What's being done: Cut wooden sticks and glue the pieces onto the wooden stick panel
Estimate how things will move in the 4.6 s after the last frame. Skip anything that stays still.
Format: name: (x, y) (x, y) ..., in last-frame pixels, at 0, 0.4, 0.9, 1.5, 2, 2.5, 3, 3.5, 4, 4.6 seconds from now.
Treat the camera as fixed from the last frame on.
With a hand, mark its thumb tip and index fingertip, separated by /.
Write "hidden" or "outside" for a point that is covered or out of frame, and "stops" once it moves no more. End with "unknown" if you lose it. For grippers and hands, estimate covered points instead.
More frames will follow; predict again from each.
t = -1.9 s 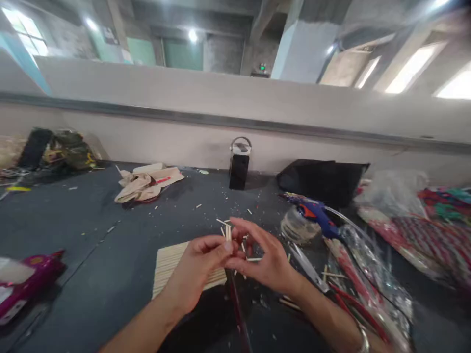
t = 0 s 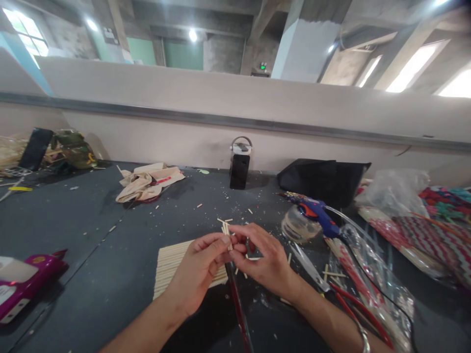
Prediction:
scissors with red and yellow handles: (329, 290) (329, 290) (325, 291) (334, 292) (266, 228) (242, 232) (272, 231) (275, 231) (279, 233) (288, 234)
small bunch of short wooden stick pieces: (227, 233) (226, 231) (203, 219) (223, 237) (271, 295) (260, 291) (239, 231) (252, 230) (255, 233) (266, 232)
left hand: (232, 237)/(237, 239) (233, 238)/(240, 238) (208, 223)/(211, 222) (227, 244)/(233, 253) (277, 300)/(280, 328) (266, 297)/(269, 320) (249, 236)/(251, 241) (260, 235)/(259, 238) (263, 237)/(263, 241) (272, 232)/(275, 240)
right hand: (237, 248)/(228, 230) (234, 247)/(225, 231) (319, 292)/(312, 271) (349, 316)/(332, 280) (268, 238)/(257, 218) (251, 240)/(237, 229) (256, 235)/(255, 229) (253, 241)/(256, 227) (258, 243)/(260, 230) (267, 244)/(268, 233)

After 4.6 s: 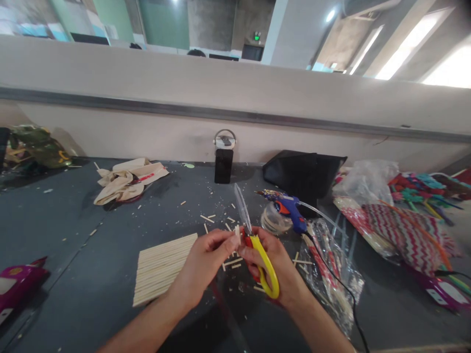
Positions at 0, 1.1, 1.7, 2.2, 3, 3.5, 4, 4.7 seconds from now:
scissors with red and yellow handles: (252, 241) (248, 247) (246, 249) (251, 255) (275, 262) (284, 277) stops
small bunch of short wooden stick pieces: (237, 236) (230, 237) (225, 235) (208, 233) (188, 259) (200, 319) (212, 310) (222, 272)
left hand: (240, 238)/(244, 244) (239, 234)/(240, 243) (233, 232)/(232, 246) (216, 229)/(217, 243) (194, 259)/(192, 279) (212, 305)/(211, 316) (219, 326)/(222, 338) (226, 281)/(226, 294)
right hand: (236, 249)/(241, 235) (233, 254)/(244, 232) (229, 260)/(239, 232) (243, 260)/(248, 242) (281, 264)/(276, 250) (196, 286)/(198, 289) (223, 296)/(221, 298) (245, 285)/(245, 287)

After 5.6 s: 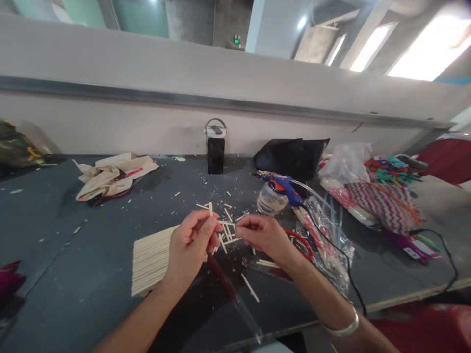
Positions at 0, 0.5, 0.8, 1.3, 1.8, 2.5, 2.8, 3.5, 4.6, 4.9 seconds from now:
small bunch of short wooden stick pieces: (211, 212) (211, 213) (215, 216) (201, 206) (199, 200) (222, 224) (224, 223) (224, 226) (220, 204) (226, 200)
short wooden stick piece: hidden hidden hidden hidden hidden (222, 215) (225, 217) (225, 216) (232, 207) (236, 206)
left hand: (216, 219)/(218, 219) (218, 217)/(219, 217) (223, 220)/(223, 219) (210, 211)/(210, 216) (208, 206)/(206, 206) (227, 224)/(227, 232) (230, 226)/(228, 234) (229, 225)/(227, 234) (224, 212)/(229, 214) (230, 209)/(234, 214)
right hand: (235, 230)/(235, 234) (216, 218)/(218, 223) (217, 220)/(219, 227) (239, 219)/(234, 223) (222, 232)/(224, 237) (224, 217)/(227, 221) (224, 214)/(228, 220) (222, 217)/(226, 224) (240, 195)/(232, 200) (240, 191)/(231, 199)

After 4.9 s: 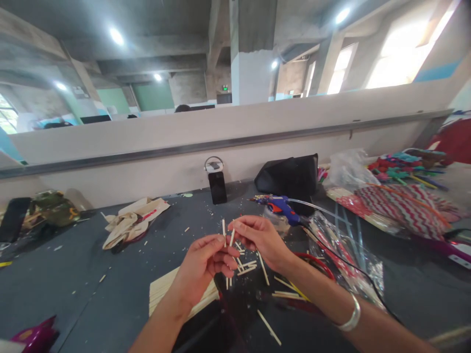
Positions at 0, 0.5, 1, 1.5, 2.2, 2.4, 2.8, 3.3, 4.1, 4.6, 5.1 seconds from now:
scissors with red and yellow handles: (304, 264) (304, 264) (304, 264) (304, 264) (304, 264) (304, 264) (304, 264) (287, 262) (269, 267) (271, 271) (272, 278)
small bunch of short wooden stick pieces: (224, 231) (226, 239) (232, 241) (218, 237) (226, 239) (228, 241) (222, 237) (212, 234) (223, 228) (211, 235) (239, 247)
short wooden stick piece: (233, 236) (232, 244) (236, 242) (224, 238) (231, 248) (231, 249) (224, 237) (213, 234) hidden hidden hidden
left hand: (228, 239)/(234, 244) (232, 245)/(235, 254) (235, 248)/(239, 254) (221, 239)/(222, 235) (233, 246)/(232, 248) (234, 248)/(235, 251) (227, 243)/(229, 244) (217, 236)/(217, 237) (232, 232)/(223, 238) (221, 244)/(218, 243) (244, 246)/(246, 258)
right hand: (233, 222)/(229, 230) (231, 230)/(229, 239) (236, 227)/(233, 235) (230, 234)/(232, 245) (230, 235)/(230, 244) (229, 236)/(230, 245) (236, 228)/(230, 234) (317, 283)/(292, 257) (269, 274)/(254, 266) (261, 272)/(259, 276) (261, 284)/(257, 277)

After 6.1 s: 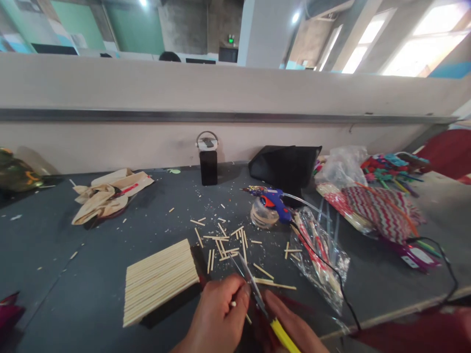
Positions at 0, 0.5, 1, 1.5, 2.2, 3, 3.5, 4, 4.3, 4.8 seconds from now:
scissors with red and yellow handles: hidden hidden (299, 343) (240, 257) (252, 257) (260, 269) (257, 272) (270, 290) (273, 302) (268, 304)
small bunch of short wooden stick pieces: (234, 303) (257, 339) (252, 319) (197, 293) (202, 275) (212, 272) (210, 271) (203, 276) (207, 282) (210, 284)
short wooden stick piece: hidden hidden hidden hidden (230, 258) (238, 273) (235, 269) (227, 255) (233, 262) (235, 266)
left hand: (251, 285)/(253, 312) (267, 323)/(259, 346) (269, 306)/(268, 331) (222, 277)/(225, 276) (233, 258)/(235, 258) (240, 264)/(245, 270) (240, 266)/(240, 271) (233, 262)/(235, 269) (235, 269)/(238, 285) (235, 273)/(240, 287)

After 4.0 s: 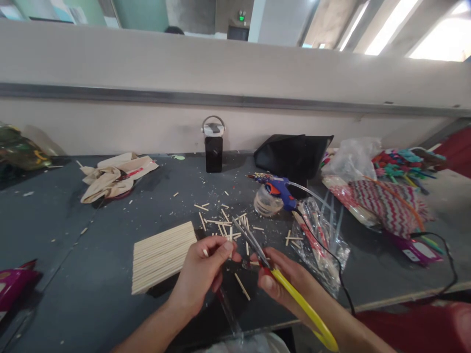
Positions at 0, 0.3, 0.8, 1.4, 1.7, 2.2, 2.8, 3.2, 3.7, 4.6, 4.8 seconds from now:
scissors with red and yellow handles: (271, 269) (272, 280) (268, 281) (268, 281) (274, 291) (290, 302) (288, 297) (282, 248) (271, 244) (273, 248) (273, 248)
small bunch of short wooden stick pieces: (206, 253) (210, 259) (213, 261) (216, 262) (227, 268) (217, 265) (205, 261) (196, 258) (174, 263) hidden hidden
short wooden stick piece: (230, 236) (235, 242) (237, 247) (240, 253) (249, 261) (264, 274) (254, 262) (223, 248) (204, 249) hidden hidden
left hand: (236, 242)/(237, 249) (238, 249)/(240, 264) (238, 253)/(241, 266) (242, 258)/(245, 271) (251, 266)/(250, 282) (265, 276)/(265, 288) (260, 263)/(260, 276) (229, 252)/(232, 257) (209, 251)/(214, 252) (150, 215)/(154, 217) (143, 208)/(147, 211)
right hand: (259, 277)/(254, 265) (259, 293)/(256, 281) (253, 294)/(256, 286) (253, 287)/(251, 286) (261, 294)/(259, 297) (276, 311)/(277, 312) (274, 302)/(283, 312) (283, 254)/(276, 235) (263, 244)/(257, 235) (194, 217)/(192, 220) (191, 217)/(189, 222)

